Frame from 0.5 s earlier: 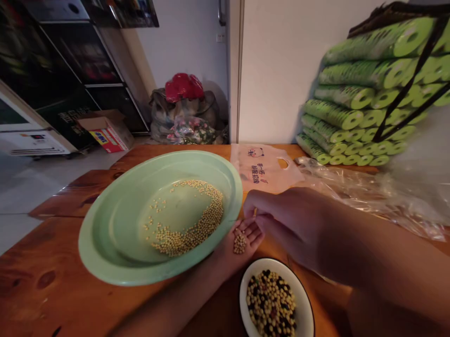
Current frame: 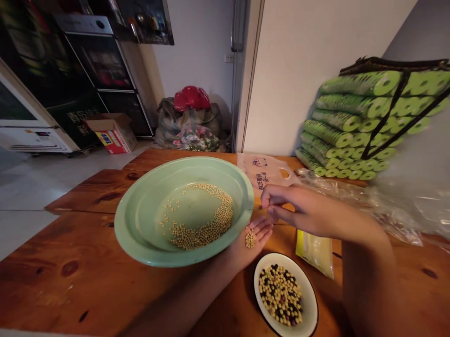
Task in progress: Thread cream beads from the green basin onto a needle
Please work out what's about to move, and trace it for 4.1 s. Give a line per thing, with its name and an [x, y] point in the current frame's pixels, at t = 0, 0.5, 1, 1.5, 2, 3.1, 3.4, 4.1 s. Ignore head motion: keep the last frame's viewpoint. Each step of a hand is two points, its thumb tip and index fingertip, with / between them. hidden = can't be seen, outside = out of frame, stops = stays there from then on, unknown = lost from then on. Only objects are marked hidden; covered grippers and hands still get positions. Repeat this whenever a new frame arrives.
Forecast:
thin needle: [268, 206] [271, 211] [274, 215] [276, 218] [268, 234] [265, 234] [263, 235] [267, 224]
left hand: [252, 221]/[259, 215] [253, 216]/[261, 215] [251, 222]/[258, 215] [250, 220]/[258, 213] [255, 220]/[267, 215] [259, 221]/[271, 216] [259, 222]/[270, 217] [254, 219]/[263, 212]
right hand: [274, 212]/[271, 213] [275, 209]/[274, 208] [291, 208]/[283, 207] [282, 220]/[277, 220] [272, 237]/[273, 239] [269, 237]/[270, 239] [268, 237]/[266, 241] [271, 225]/[270, 223]

